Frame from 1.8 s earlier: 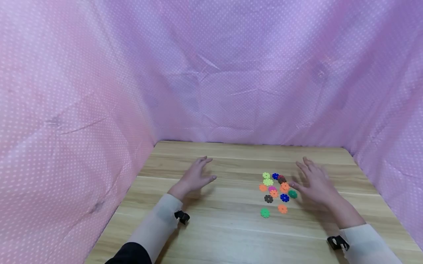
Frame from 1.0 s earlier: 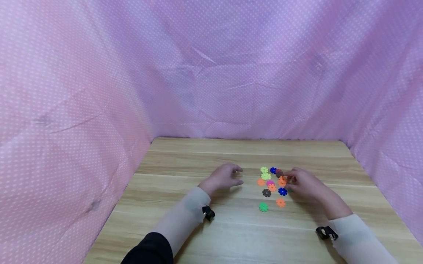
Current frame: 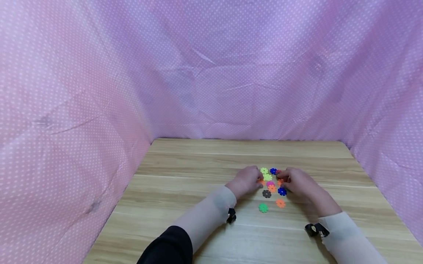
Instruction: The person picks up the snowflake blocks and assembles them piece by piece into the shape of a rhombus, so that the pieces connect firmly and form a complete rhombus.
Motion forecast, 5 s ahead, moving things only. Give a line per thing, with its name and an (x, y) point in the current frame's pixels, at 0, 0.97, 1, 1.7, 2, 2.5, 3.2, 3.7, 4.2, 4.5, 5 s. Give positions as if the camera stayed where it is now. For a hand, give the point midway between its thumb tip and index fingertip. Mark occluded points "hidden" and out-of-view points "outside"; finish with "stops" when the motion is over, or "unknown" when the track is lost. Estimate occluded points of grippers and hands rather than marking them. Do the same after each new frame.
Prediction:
orange snowflake block: (262, 182) (257, 179) (256, 179) (252, 170) (252, 171) (253, 174) (250, 172) stops
orange snowflake block: (281, 180) (272, 176) (271, 176) (258, 171) (258, 172) (257, 176) (255, 172) stops
orange snowflake block: (272, 188) (272, 188) (272, 188) (272, 188) (272, 188) (272, 188) (272, 188) (271, 186) (271, 184) (266, 175) (262, 170)
left hand: (263, 186) (255, 180) (255, 179) (250, 172) (251, 173) (252, 176) (249, 174) stops
right hand: (279, 183) (272, 176) (272, 176) (260, 172) (259, 173) (259, 176) (261, 176) (268, 188) (269, 184) (267, 176) (264, 172)

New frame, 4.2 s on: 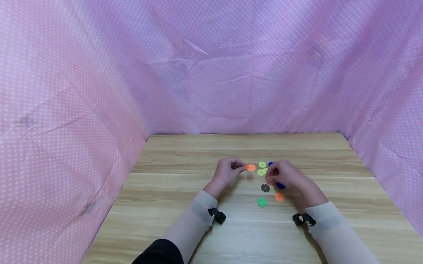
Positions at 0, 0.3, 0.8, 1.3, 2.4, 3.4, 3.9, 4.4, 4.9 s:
orange snowflake block: (270, 180) (265, 170) (261, 166) (258, 167) stops
pink snowflake block: (269, 179) (269, 179) (269, 179) (269, 179) (269, 179) (269, 179) (271, 178) (267, 166) (264, 165)
right hand: (268, 180) (265, 172) (262, 168) (261, 169) (258, 169) (269, 180) (272, 180) (269, 168) (267, 166)

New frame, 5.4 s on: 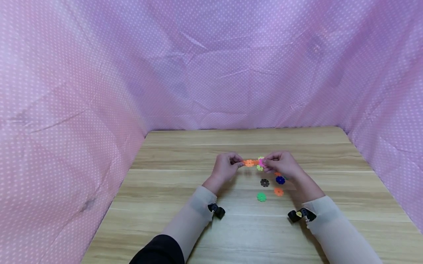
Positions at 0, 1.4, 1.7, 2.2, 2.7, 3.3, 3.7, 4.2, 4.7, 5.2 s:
orange snowflake block: (244, 162) (236, 180) (235, 179) (235, 179) (235, 178) (235, 178) (235, 178) (236, 178) (238, 180) (238, 184)
orange snowflake block: (249, 163) (243, 177) (241, 175) (241, 173) (240, 173) (240, 173) (240, 173) (241, 173) (243, 175) (242, 178)
orange snowflake block: (256, 162) (248, 172) (246, 170) (245, 168) (244, 168) (243, 168) (244, 168) (245, 168) (246, 170) (246, 172)
pink snowflake block: (262, 163) (253, 169) (250, 166) (249, 165) (248, 164) (248, 164) (248, 164) (249, 164) (250, 165) (250, 168)
orange snowflake block: (278, 174) (278, 174) (278, 174) (278, 174) (278, 171) (270, 165) (263, 160) (257, 163) (255, 165) (253, 165)
right hand: (264, 163) (258, 167) (273, 166) (276, 172) (280, 174) (272, 165) (264, 161) (258, 165) (256, 166) (254, 166)

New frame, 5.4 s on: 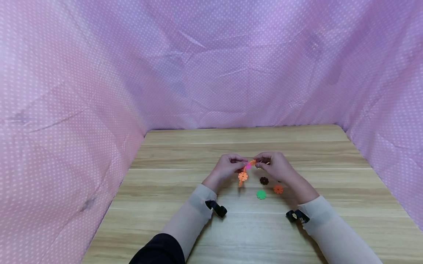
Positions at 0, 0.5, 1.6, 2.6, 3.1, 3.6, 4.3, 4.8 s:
orange snowflake block: (241, 183) (245, 184) (244, 186) (243, 190) (246, 190) (248, 199) stops
orange snowflake block: (243, 177) (246, 176) (245, 178) (245, 182) (247, 181) (248, 191) (245, 188) (245, 189)
orange snowflake block: (245, 171) (246, 171) (246, 172) (247, 176) (248, 175) (248, 183) (244, 182) (244, 182)
pink snowflake block: (248, 166) (247, 166) (248, 167) (251, 173) (251, 170) (247, 177) (243, 174) (243, 175)
dark brown snowflake block: (264, 180) (263, 180) (260, 162) (261, 166) (258, 162) (256, 166) (252, 165) (251, 165)
light yellow snowflake block: (259, 165) (259, 165) (259, 165) (259, 165) (259, 165) (259, 165) (259, 165) (264, 174)
right hand: (255, 165) (262, 183) (262, 161) (259, 165) (261, 161) (256, 165) (263, 172) (264, 175)

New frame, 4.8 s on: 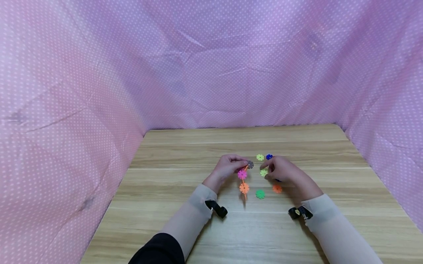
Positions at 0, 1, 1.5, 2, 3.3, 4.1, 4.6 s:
orange snowflake block: (245, 197) (245, 197) (245, 197) (242, 200) (253, 203) (252, 204) (249, 205)
orange snowflake block: (244, 188) (244, 189) (244, 189) (242, 191) (251, 195) (250, 195) (248, 197)
orange snowflake block: (243, 181) (243, 182) (243, 181) (242, 184) (249, 188) stops
pink snowflake block: (243, 175) (243, 174) (243, 175) (243, 178) (247, 181) stops
orange snowflake block: (247, 168) (247, 169) (247, 168) (248, 173) (249, 175) stops
dark brown snowflake block: (251, 165) (251, 166) (251, 165) (253, 169) (253, 170) (254, 171) (255, 173)
light yellow snowflake block: (264, 171) (257, 163) (256, 162) (256, 165) (254, 164) (255, 165) (257, 167)
light yellow snowflake block: (263, 174) (267, 172) (267, 172) (267, 172) (267, 172) (264, 168) (262, 162)
left hand: (247, 163) (248, 164) (248, 163) (250, 167) (251, 168) stops
right hand: (263, 175) (260, 164) (259, 163) (258, 164) (262, 166) (263, 167) (262, 160)

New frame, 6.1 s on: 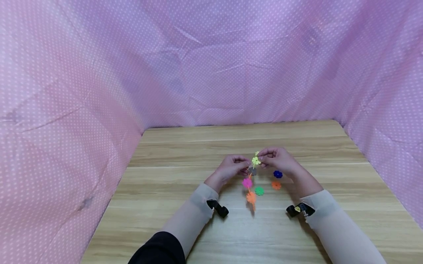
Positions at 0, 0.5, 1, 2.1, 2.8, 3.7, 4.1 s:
orange snowflake block: (254, 206) (270, 210) (271, 202) (275, 197) (276, 195) (277, 192) (277, 190)
orange snowflake block: (251, 197) (263, 203) (264, 196) (268, 193) (269, 191) stops
orange snowflake block: (249, 190) (258, 197) (258, 191) (262, 188) (262, 186) stops
pink snowflake block: (247, 183) (252, 190) (253, 186) (256, 184) (256, 182) stops
light yellow snowflake block: (256, 161) (252, 165) (249, 161) (248, 159) stops
blue snowflake block: (278, 174) (278, 174) (278, 174) (259, 158) (254, 159) stops
left hand: (251, 164) (249, 162) (246, 160) (245, 158) stops
right hand: (258, 159) (256, 163) (278, 175) (261, 160) (256, 162) (259, 162) (283, 166)

